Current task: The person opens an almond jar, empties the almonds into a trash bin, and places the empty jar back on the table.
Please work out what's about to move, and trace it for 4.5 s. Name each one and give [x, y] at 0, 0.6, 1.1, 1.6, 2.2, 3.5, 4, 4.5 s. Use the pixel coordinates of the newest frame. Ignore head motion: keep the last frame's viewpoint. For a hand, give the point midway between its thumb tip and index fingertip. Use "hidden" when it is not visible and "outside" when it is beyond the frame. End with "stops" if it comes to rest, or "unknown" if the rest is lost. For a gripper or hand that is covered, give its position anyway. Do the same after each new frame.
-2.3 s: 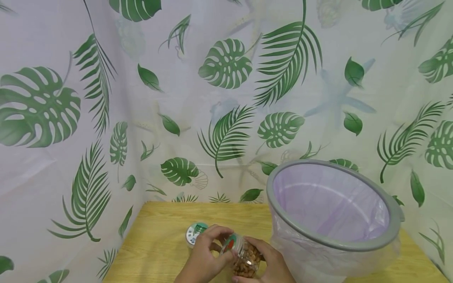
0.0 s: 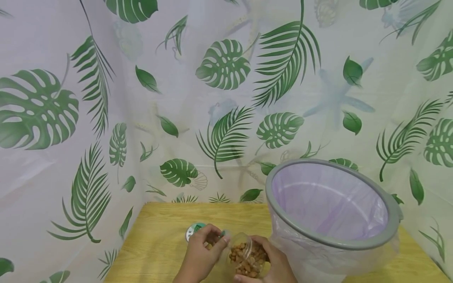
clear plastic almond jar: [248, 256] [251, 254] [253, 255] [254, 255] [254, 256] [260, 261] [265, 262] [268, 262]
round lid with red and teal label: [224, 238] [222, 240] [223, 246] [224, 254] [231, 267] [232, 274] stops
left hand: [234, 229] [233, 229] [235, 235] [241, 241] [248, 252] [245, 256] stops
right hand: [247, 244] [252, 242] [254, 242] [254, 242] [255, 242] [270, 245] [277, 246] [280, 245]

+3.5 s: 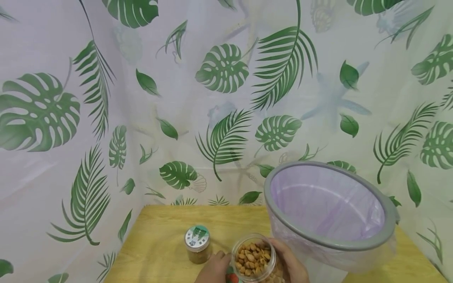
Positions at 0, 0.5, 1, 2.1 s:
clear plastic almond jar: [258, 262] [263, 262] [267, 263] [285, 260]
left hand: [244, 258] [244, 261] [247, 259] [251, 221]
right hand: [269, 246] [276, 247] [278, 246] [294, 246]

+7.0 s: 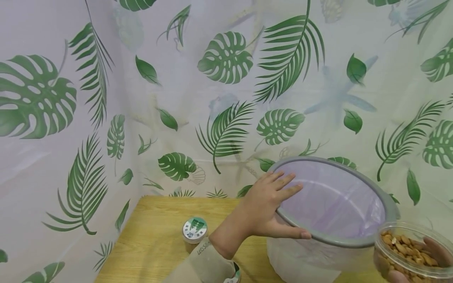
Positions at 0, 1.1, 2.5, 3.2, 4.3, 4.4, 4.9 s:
clear plastic almond jar: hidden hidden [406, 191] [395, 189] [385, 191] [383, 191] [380, 191]

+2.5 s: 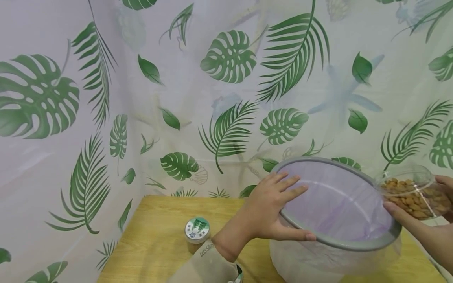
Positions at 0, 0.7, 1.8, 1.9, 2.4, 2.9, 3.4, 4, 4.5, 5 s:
clear plastic almond jar: [413, 193] [402, 191] [391, 193] [389, 193] [386, 193] [387, 193] [384, 191] stops
right hand: [406, 185] [392, 183] [383, 185] [383, 186] [382, 186] [385, 186] [382, 185] stops

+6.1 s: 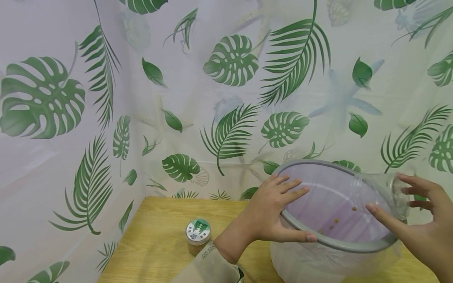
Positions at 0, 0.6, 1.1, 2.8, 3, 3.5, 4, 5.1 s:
clear plastic almond jar: [380, 196] [383, 196] [392, 203] hidden [250, 277] [243, 267] [241, 261] [237, 249]
left hand: [311, 206] [309, 202] [291, 201] [225, 220] [217, 220] [207, 226] [210, 228] [213, 219]
right hand: [378, 186] [387, 187] [388, 196] unknown

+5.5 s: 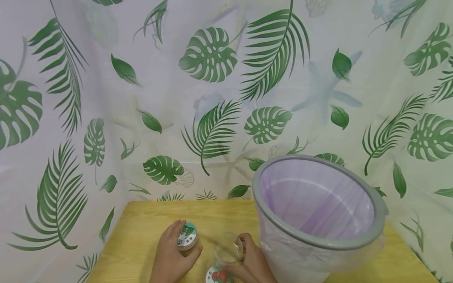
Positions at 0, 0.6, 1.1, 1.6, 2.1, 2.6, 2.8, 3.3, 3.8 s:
small spice jar with green and white lid: [187, 239] [186, 239] [185, 239] [187, 239] [185, 239] [186, 239] [187, 240] [191, 239] [208, 244]
left hand: [204, 224] [200, 225] [200, 226] [201, 226] [198, 225] [200, 225] [200, 226] [205, 224] [221, 231]
right hand: [235, 241] [239, 242] [242, 240] [242, 242] [237, 239] [236, 239] [235, 238] [225, 239] [215, 235]

